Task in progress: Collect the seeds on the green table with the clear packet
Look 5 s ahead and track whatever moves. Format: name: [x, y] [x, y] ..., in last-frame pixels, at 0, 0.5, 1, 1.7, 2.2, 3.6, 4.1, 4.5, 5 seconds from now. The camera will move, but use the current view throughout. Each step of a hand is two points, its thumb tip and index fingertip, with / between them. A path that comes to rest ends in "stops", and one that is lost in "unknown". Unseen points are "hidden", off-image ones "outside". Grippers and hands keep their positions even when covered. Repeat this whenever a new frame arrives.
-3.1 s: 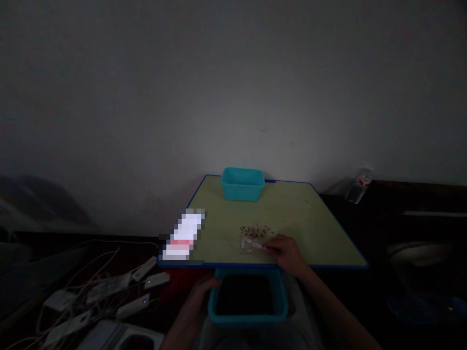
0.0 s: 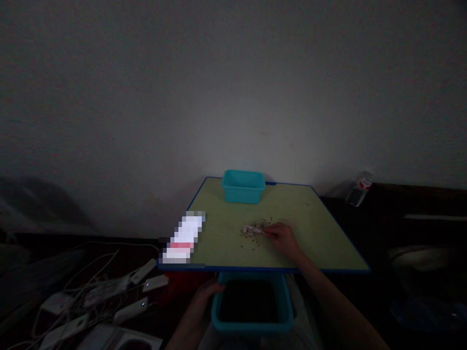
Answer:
clear plastic seed packet: [254, 230] [254, 231] [253, 235] [256, 235] [263, 237] [265, 240] [260, 238] [256, 235] [243, 241]
teal tub of dark soil: [252, 302] [251, 302] [250, 301] [250, 301] [251, 301] [250, 301] [250, 301] [248, 300] [242, 298]
left hand: [226, 286]/[233, 277] [226, 285]/[232, 277] [225, 285]/[231, 274] [225, 284]/[232, 273] [224, 286]/[231, 277] [225, 284]/[231, 272] [224, 286]/[229, 277] [222, 283]/[229, 271] [216, 284]/[223, 273]
right hand: [267, 234]/[262, 232] [266, 235]/[261, 232] [266, 238]/[262, 235] [268, 240]/[264, 237] [276, 242]/[272, 240] [280, 247]/[275, 245] [274, 246]/[270, 243] [269, 243]/[265, 241] [257, 245]/[252, 243]

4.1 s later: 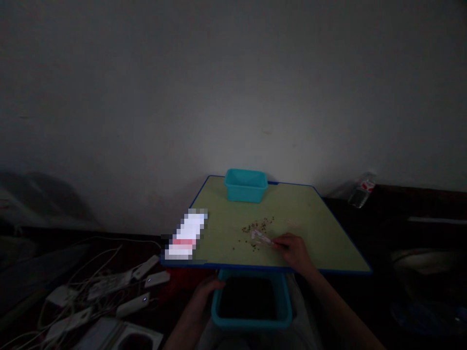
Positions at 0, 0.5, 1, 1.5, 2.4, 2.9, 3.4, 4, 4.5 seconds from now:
clear plastic seed packet: [261, 237] [257, 234] [244, 240] [246, 251] [252, 251] [274, 212] [278, 214] [269, 231] [266, 229]
right hand: [276, 245]/[271, 243] [271, 242]/[267, 240] [258, 244]/[254, 242] [262, 256]/[257, 255] [266, 258]/[262, 256] [285, 221]/[282, 217] [285, 224]/[282, 221] [284, 240]/[279, 237] [279, 237]/[275, 234]

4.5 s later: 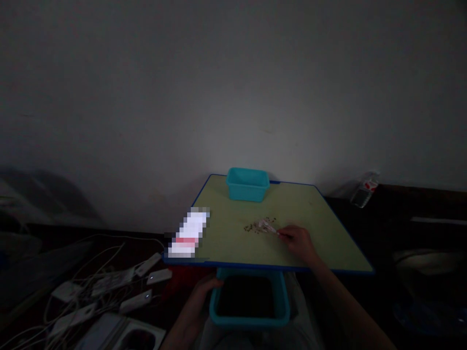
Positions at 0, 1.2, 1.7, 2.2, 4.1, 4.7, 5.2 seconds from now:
clear plastic seed packet: [268, 227] [265, 229] [254, 227] [254, 229] [296, 230] [271, 238] [294, 232]
right hand: [281, 236]/[277, 233] [278, 237]/[274, 234] [266, 235]/[261, 231] [269, 234]/[263, 232] [308, 225]/[303, 226] [284, 235]/[279, 236] [307, 230]/[303, 230]

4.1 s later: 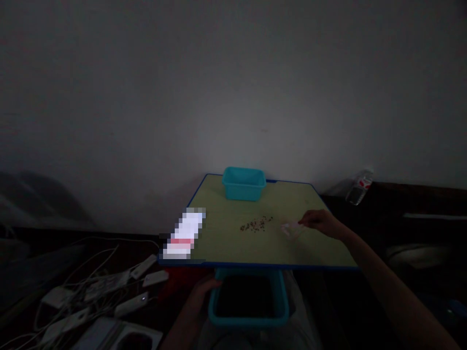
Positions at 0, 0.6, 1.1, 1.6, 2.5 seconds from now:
clear plastic seed packet: [292, 228] [267, 237] [290, 231] [285, 236] [304, 234]
right hand: [304, 224]/[299, 224] [280, 234]/[276, 235] [303, 228]/[299, 228] [301, 233]/[295, 233] [320, 232]/[315, 232]

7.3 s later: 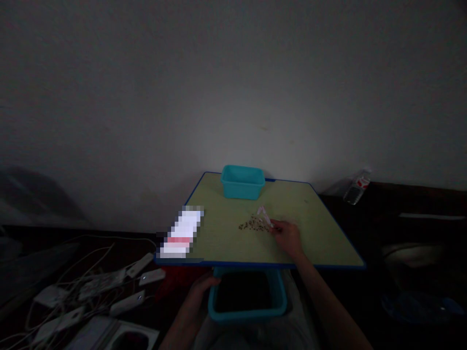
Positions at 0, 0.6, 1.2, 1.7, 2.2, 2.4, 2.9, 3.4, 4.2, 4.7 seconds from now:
clear plastic seed packet: [265, 218] [261, 221] [261, 219] [254, 210] [252, 217] [250, 219] [251, 221] [252, 224] stops
right hand: [272, 228]/[270, 220] [273, 231]/[268, 223] [272, 228]/[268, 222] [266, 217]/[262, 211] [263, 222]/[258, 217] [263, 223]/[258, 217] [263, 226]/[257, 221] [263, 229]/[258, 223] stops

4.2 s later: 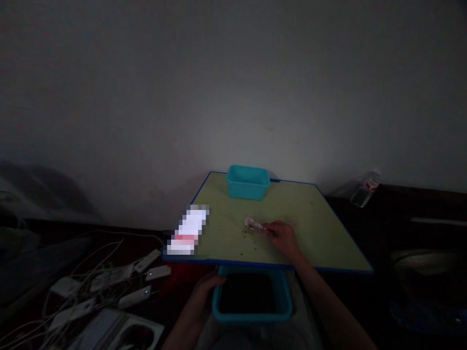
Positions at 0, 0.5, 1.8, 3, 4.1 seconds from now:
clear plastic seed packet: [255, 225] [255, 226] [265, 228] [267, 231] [278, 230]
right hand: [267, 231]/[262, 226] [267, 232]/[262, 227] [280, 236]/[274, 230] [280, 238]/[275, 233] [290, 239]/[285, 232]

